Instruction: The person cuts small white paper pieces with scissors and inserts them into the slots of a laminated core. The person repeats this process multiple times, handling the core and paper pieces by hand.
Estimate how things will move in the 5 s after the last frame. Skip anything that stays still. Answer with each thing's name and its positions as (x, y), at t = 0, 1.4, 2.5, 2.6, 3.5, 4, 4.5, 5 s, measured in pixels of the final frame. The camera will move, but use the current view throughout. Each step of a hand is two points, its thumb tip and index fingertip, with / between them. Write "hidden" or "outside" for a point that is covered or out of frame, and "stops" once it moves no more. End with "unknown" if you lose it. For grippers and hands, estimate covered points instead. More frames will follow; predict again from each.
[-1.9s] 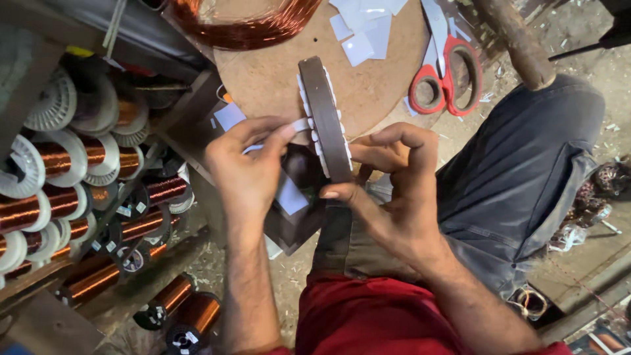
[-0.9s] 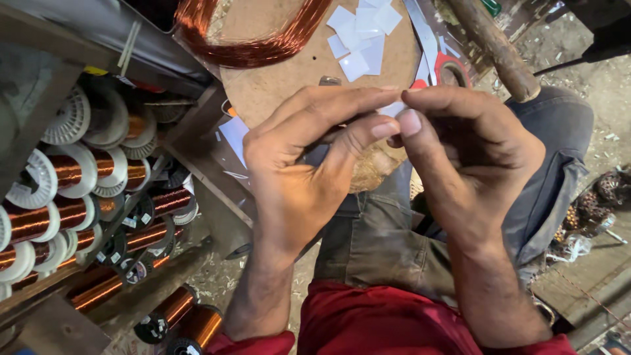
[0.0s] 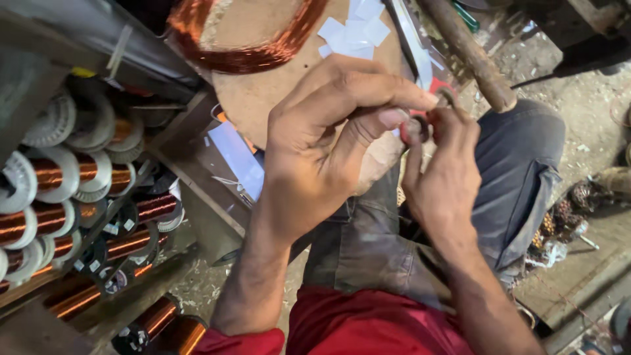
red-handled scissors: (428, 84) (406, 189) (401, 186) (397, 185) (401, 184) (431, 75) (418, 82) (418, 82)
small white paper piece: (402, 115) (384, 111) (386, 110) (381, 111) (382, 113) (439, 146) (423, 154) (371, 136)
left hand: (399, 106)/(409, 96) (383, 127)/(373, 103) (384, 126)/(371, 103) (381, 127)/(370, 100) (377, 130)/(365, 102) (405, 152)/(409, 146) (403, 129)/(424, 121) (333, 127)/(334, 123)
right hand: (414, 135)/(439, 111) (390, 274)/(397, 233) (378, 275)/(381, 229) (372, 272)/(378, 230) (379, 270)/(390, 237) (439, 143)/(453, 106) (443, 156)/(452, 151) (467, 156)/(478, 151)

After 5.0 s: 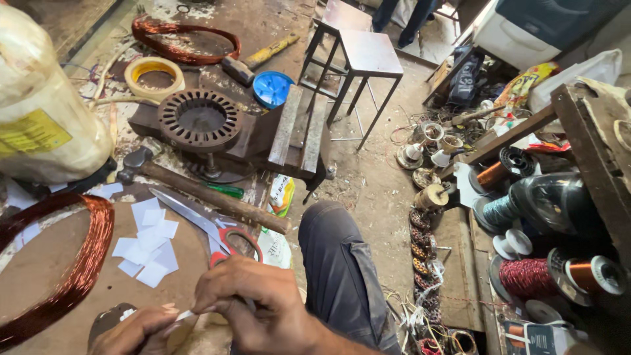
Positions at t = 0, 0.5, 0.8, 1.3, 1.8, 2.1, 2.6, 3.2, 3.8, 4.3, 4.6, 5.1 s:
laminated core with white slot liners: (110, 329) (110, 329) (110, 329) (110, 329) outside outside (117, 354) outside outside outside hidden hidden
small white paper piece: (184, 316) (173, 330) (203, 308) (214, 291) (164, 327) (162, 346) (163, 351) outside (228, 315) (186, 314) (185, 310) (173, 322)
left hand: (175, 318)/(172, 315) (157, 341)/(160, 333) (192, 336)/(177, 335) (131, 341)/(111, 331) outside/(98, 341) outside/(98, 335) outside/(90, 334) outside outside/(142, 331) (177, 330)/(151, 317) (163, 334)/(149, 322) (135, 332)/(134, 333)
right hand: (217, 301)/(206, 303) (208, 333)/(192, 316) (219, 311)/(213, 299) (225, 299)/(226, 277) (177, 328)/(173, 321) (177, 339)/(164, 333) (194, 336)/(190, 315) (177, 354)/(176, 320) (236, 306)/(222, 305) (212, 313)/(213, 288) (203, 307)/(211, 293) (192, 308)/(191, 293)

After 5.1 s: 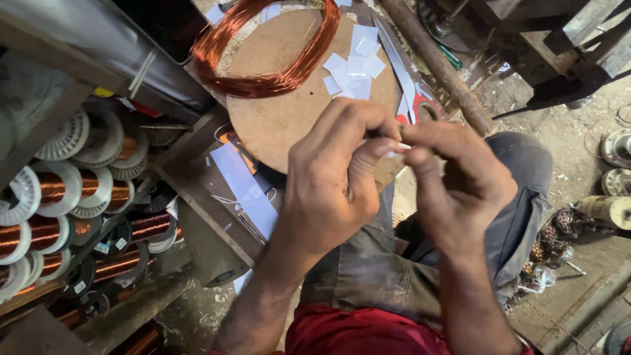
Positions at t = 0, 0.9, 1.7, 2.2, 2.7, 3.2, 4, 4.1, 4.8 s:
red-handled scissors: (410, 97) (430, 163) (395, 200) (394, 199) (423, 180) (386, 190) (388, 196) (389, 195) (412, 134)
small white paper piece: (402, 146) (376, 126) (366, 129) (361, 125) (328, 117) (367, 126) (361, 123) (359, 123) (388, 131)
left hand: (388, 129)/(388, 129) (371, 133)/(360, 112) (365, 142)/(358, 120) (359, 138)/(352, 114) (339, 127)/(340, 97) (367, 140)/(353, 111) (362, 135)/(348, 114) (359, 134)/(348, 115) (366, 128)/(360, 108)
right hand: (408, 146)/(417, 130) (422, 193)/(436, 182) (382, 285)/(385, 238) (375, 266)/(383, 234) (406, 258)/(389, 203) (371, 272)/(365, 210) (367, 270)/(377, 236) (367, 268)/(376, 233) (409, 176)/(420, 161)

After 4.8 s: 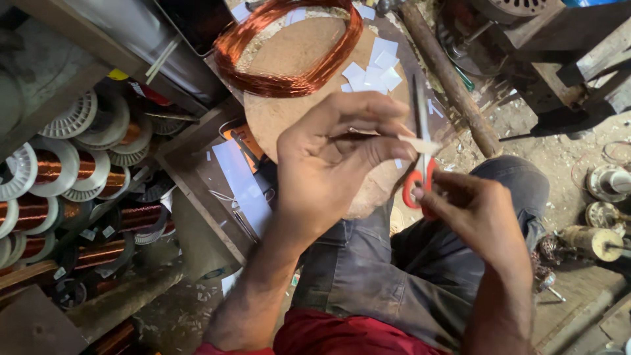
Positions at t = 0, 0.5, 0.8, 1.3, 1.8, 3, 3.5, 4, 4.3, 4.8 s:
laminated core with white slot liners: hidden (365, 172) (365, 172) hidden hidden (347, 145) (352, 145) (362, 144) (365, 145) (349, 167)
red-handled scissors: (424, 153) (435, 107) stops
small white paper piece: (421, 146) (443, 147) (437, 152) (424, 155) (421, 160) (352, 155) (352, 161) hidden hidden hidden
left hand: (399, 141)/(396, 121) (416, 151)/(423, 145) (419, 149)/(423, 142) (397, 143)/(413, 139) (379, 153)/(407, 149) (352, 145)/(337, 106) (364, 135)/(345, 103) (374, 135)/(353, 100) (375, 141)/(354, 106) (351, 185)/(332, 134)
right hand: (419, 193)/(430, 180) (440, 154)/(463, 139) (445, 145)/(461, 141) (438, 150)/(445, 149) (425, 167)/(434, 166) (358, 163)/(362, 151) (361, 165)/(359, 154) (385, 171)/(400, 146) (388, 171)/(403, 145) (381, 194)/(394, 172)

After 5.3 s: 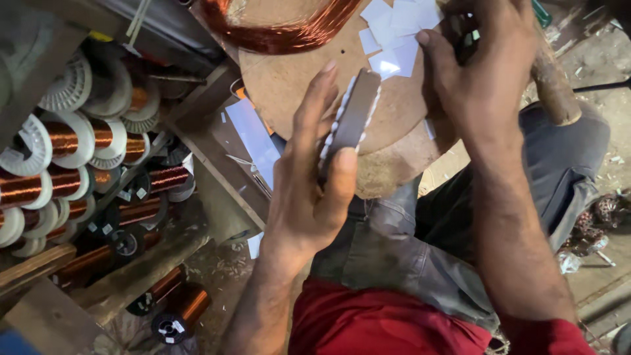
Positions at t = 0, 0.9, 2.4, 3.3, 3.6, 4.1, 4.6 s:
laminated core with white slot liners: (350, 123) hidden (363, 140) stops
small white paper piece: (429, 15) (488, 88) (461, 105) (446, 108) (456, 109) (467, 104) (437, 123)
left hand: (347, 152)/(319, 78) (484, 105)/(493, 50) (478, 88)/(470, 84) (454, 99)/(462, 97) (497, 88)/(541, 79) (500, 92)/(492, 85) (489, 107)/(476, 97)
right hand: (432, 37)/(459, 18) (495, 97)/(522, 85) (477, 100)/(492, 92) (471, 113)/(486, 105) (490, 121)/(512, 108) (523, 138)/(556, 120) (474, 136)/(506, 153)

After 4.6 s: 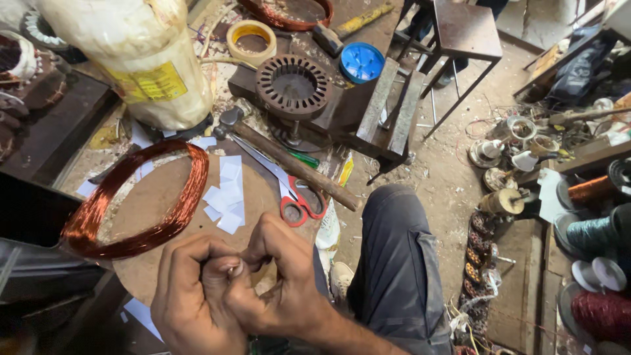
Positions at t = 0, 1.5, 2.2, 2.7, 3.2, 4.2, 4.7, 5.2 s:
red-handled scissors: (287, 183) (287, 183) (302, 190) (343, 229) (313, 269) (318, 258) (317, 242) (309, 255)
small white paper piece: (237, 264) (252, 249) (205, 241) (207, 244) (193, 241) (194, 243) (191, 242) (202, 234)
left hand: (234, 250)/(223, 250) (238, 260)/(244, 245) (208, 255)/(188, 236) (206, 252)/(197, 236) (196, 251)/(189, 244) (197, 251)/(187, 238) (189, 246)/(182, 231) (202, 246)/(196, 233)
right hand: (238, 267)/(260, 265) (270, 268)/(266, 250) (291, 234)/(294, 222) (309, 296)/(310, 266) outside/(288, 324) (304, 340)/(311, 310) (290, 326)/(269, 283) (281, 348)/(277, 307)

